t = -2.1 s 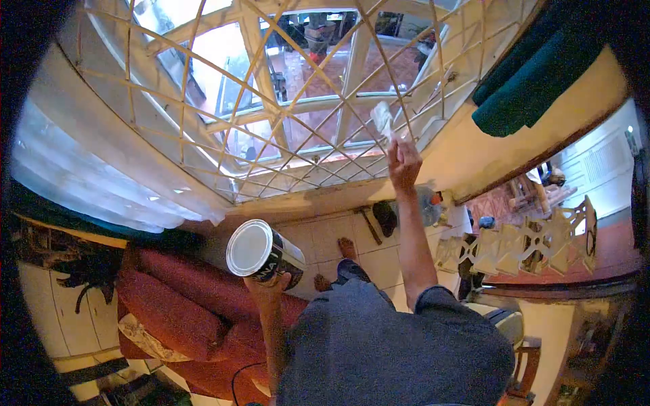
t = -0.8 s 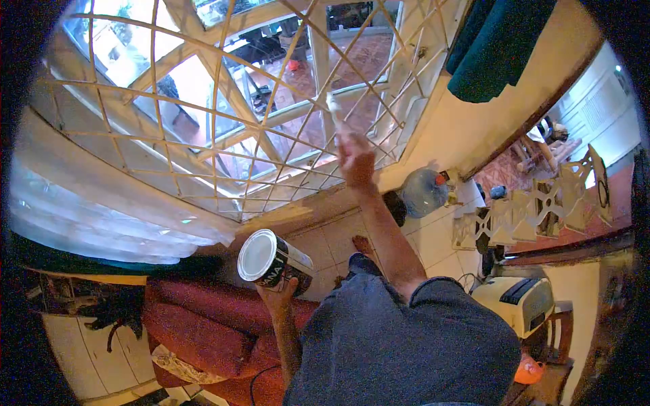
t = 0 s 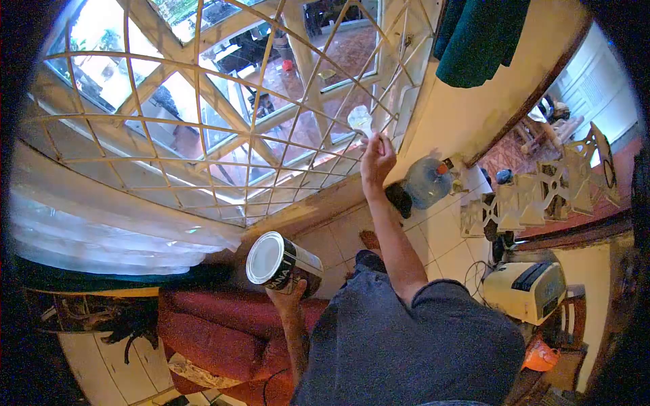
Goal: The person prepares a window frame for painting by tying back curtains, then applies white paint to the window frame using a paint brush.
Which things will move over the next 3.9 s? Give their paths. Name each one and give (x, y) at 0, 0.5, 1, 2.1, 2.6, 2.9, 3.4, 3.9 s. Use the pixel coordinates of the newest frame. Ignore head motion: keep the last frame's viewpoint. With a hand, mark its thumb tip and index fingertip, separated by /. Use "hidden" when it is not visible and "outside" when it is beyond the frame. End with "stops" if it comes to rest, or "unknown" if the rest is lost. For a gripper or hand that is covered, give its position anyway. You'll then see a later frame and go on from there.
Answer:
open black can of white paint: (282, 265) (284, 262) (288, 242) (334, 196) (341, 186) (342, 183) (335, 183) (337, 185)
paint brush with red-tipped handle: (367, 129) (353, 130) (378, 99) (415, 96) (418, 96) (411, 93) (420, 129) (410, 128)
left hand: (303, 281)/(270, 267) (306, 279)/(273, 264) (305, 256)/(286, 247) (357, 213)/(325, 198) (366, 202)/(333, 184) (366, 197)/(333, 181) (362, 197)/(329, 182) (362, 199)/(329, 187)
right hand: (372, 134)/(370, 131) (360, 138)/(361, 134) (398, 115)/(395, 111) (414, 115)/(415, 99) (427, 117)/(422, 100) (419, 111)/(413, 95) (427, 140)/(426, 132) (415, 129)/(415, 130)

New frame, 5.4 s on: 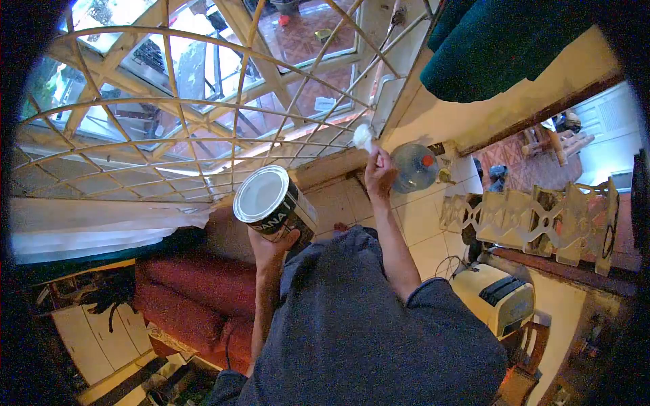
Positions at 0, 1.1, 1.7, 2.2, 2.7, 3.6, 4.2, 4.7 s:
open black can of white paint: (273, 206) (231, 209) (220, 209) (222, 206) (228, 204) (227, 211) (226, 207) (229, 206)
paint brush with red-tipped handle: (370, 145) (348, 134) (354, 133) (363, 141) (362, 142) (350, 135) (318, 132) (313, 120)
left hand: (300, 233)/(270, 203) (240, 240)/(228, 200) (228, 239)/(219, 201) (230, 238)/(223, 205) stops
right hand: (373, 151)/(374, 149) (350, 142)/(354, 138) (356, 139)/(362, 135) (364, 147)/(369, 146) (362, 146)/(366, 144) (361, 145)/(356, 139) (312, 140)/(316, 135) (308, 120)/(311, 123)

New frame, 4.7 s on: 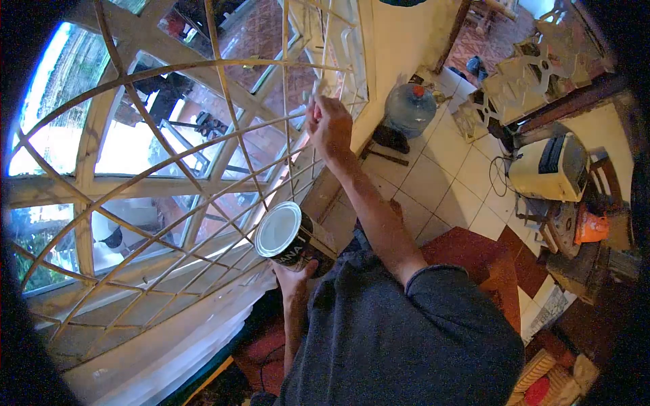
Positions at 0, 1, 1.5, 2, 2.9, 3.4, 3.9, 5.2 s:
open black can of white paint: (290, 238) (286, 240) (286, 239) (283, 244) (272, 249) (265, 255) (267, 250) (262, 254)
paint brush with red-tipped handle: (314, 101) (318, 76) (339, 70) (296, 80) (172, 110) (162, 108) (138, 147) (204, 136)
left hand: (316, 260)/(287, 238) (317, 265)/(285, 238) (314, 262)/(280, 241) (311, 267)/(280, 244) (306, 272)/(264, 241) (303, 277)/(257, 242) (306, 275)/(256, 239) (298, 280)/(251, 243)
right hand: (309, 105)/(314, 105) (356, 83)/(343, 85) (379, 88)/(363, 80) (328, 97)/(315, 90) (207, 148)/(184, 119) (190, 134)/(174, 108) (168, 171)/(148, 152) (221, 163)/(214, 134)

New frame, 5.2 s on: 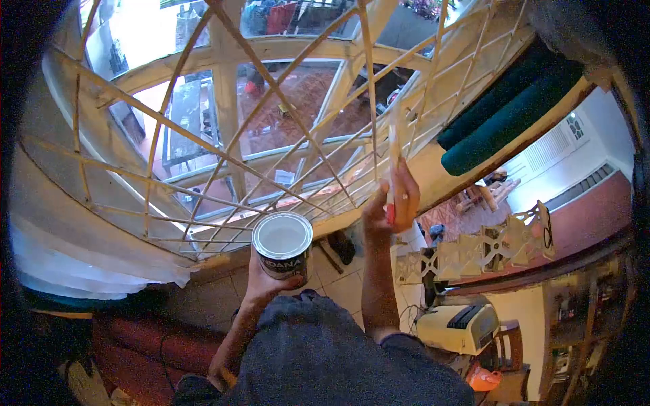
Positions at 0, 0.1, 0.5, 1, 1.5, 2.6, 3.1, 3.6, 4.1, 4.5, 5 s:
open black can of white paint: (282, 246) (284, 246) (278, 246) (279, 249) (282, 252) (321, 244) (340, 268) (359, 266) (378, 263) (368, 262) (365, 266)
paint brush with red-tipped handle: (393, 162) (385, 144) (373, 188) (367, 180) (390, 160) (394, 158) (426, 152) (410, 178) (418, 148) (404, 148) (404, 152)
left hand: (302, 281)/(274, 232) (305, 281)/(277, 232) (297, 280)/(272, 233) (300, 282)/(272, 235) (301, 286)/(275, 239) (348, 271)/(311, 233) (369, 282)/(323, 259) (387, 282)/(346, 258) (403, 279)/(364, 253) (392, 278)/(356, 254) (389, 282)/(354, 259)
right hand: (388, 179)/(396, 166) (381, 166)/(387, 153) (370, 190)/(374, 183) (364, 186)/(368, 178) (396, 167)/(396, 162) (405, 168)/(405, 163) (435, 165)/(435, 159) (415, 187)/(417, 183) (427, 156)/(426, 154) (423, 158)/(417, 155) (422, 162)/(419, 158)

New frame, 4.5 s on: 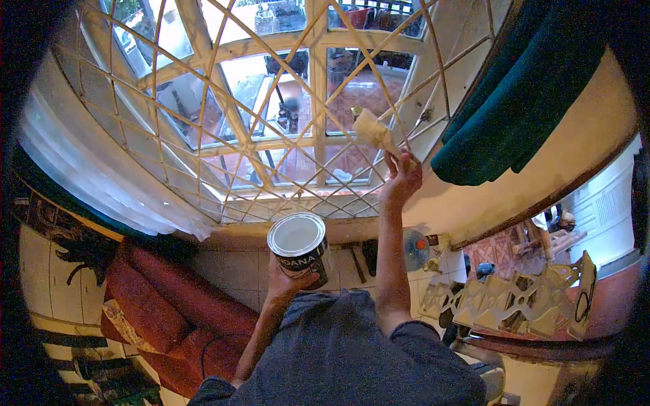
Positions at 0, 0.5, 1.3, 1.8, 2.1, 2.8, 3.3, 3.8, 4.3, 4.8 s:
open black can of white paint: (299, 248) (296, 251) (301, 252) (301, 250) (302, 249) (297, 247) (299, 245) (308, 241) stops
paint brush with red-tipped handle: (384, 140) (390, 147) (384, 161) (383, 150) (395, 146) (379, 149) (409, 124) (386, 108) (401, 134) (391, 129)
left hand: (320, 276)/(292, 236) (316, 279)/(289, 240) (321, 281)/(296, 241) (319, 276)/(297, 240) (320, 276)/(297, 239) (313, 273)/(293, 239) (315, 272)/(298, 237) (325, 269)/(308, 230) stops
right hand: (407, 154)/(405, 151) (411, 161)/(411, 157) (407, 173)/(405, 170) (395, 166)/(396, 163) (395, 155)/(397, 153) (390, 160)/(388, 159) (407, 147)/(412, 144) (370, 139)/(371, 130) (387, 153)/(388, 147) (374, 162)/(378, 154)

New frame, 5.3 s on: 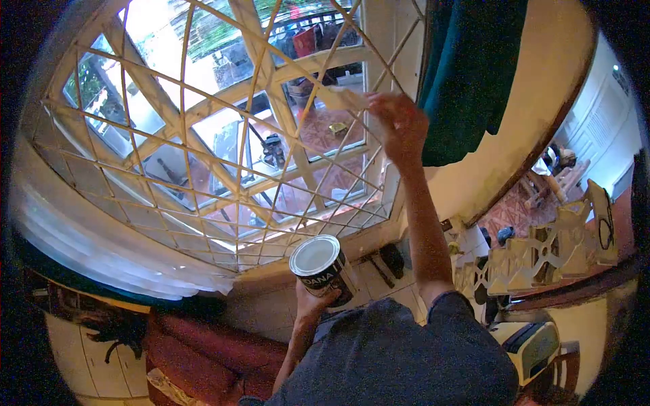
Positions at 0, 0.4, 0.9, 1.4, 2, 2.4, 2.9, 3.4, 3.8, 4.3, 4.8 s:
open black can of white paint: (320, 269) (313, 270) (315, 267) (318, 267) (319, 267) (317, 266) (300, 278) (255, 283) (223, 284) (219, 285) (226, 281)
paint brush with red-tipped handle: (357, 101) (372, 106) (372, 109) (368, 96) (375, 108) (372, 149) (273, 191) (137, 128) (177, 119) (212, 163) (246, 171)
left hand: (341, 292)/(318, 262) (338, 291)/(310, 262) (337, 287)/(315, 261) (338, 287)/(315, 260) (340, 288)/(315, 258) (339, 290)/(309, 258) (322, 296)/(286, 276) (276, 299)/(246, 281) (240, 302)/(218, 279) (236, 306)/(211, 276) (242, 301)/(226, 277)
right hand: (373, 106)/(373, 103) (390, 96)/(388, 96) (386, 108)/(386, 106) (392, 93)/(392, 90) (396, 105)/(396, 103) (401, 155)/(402, 149) (296, 194)/(296, 188) (146, 111)/(148, 110) (185, 101)/(190, 94) (218, 152)/(219, 149) (249, 161)/(249, 159)

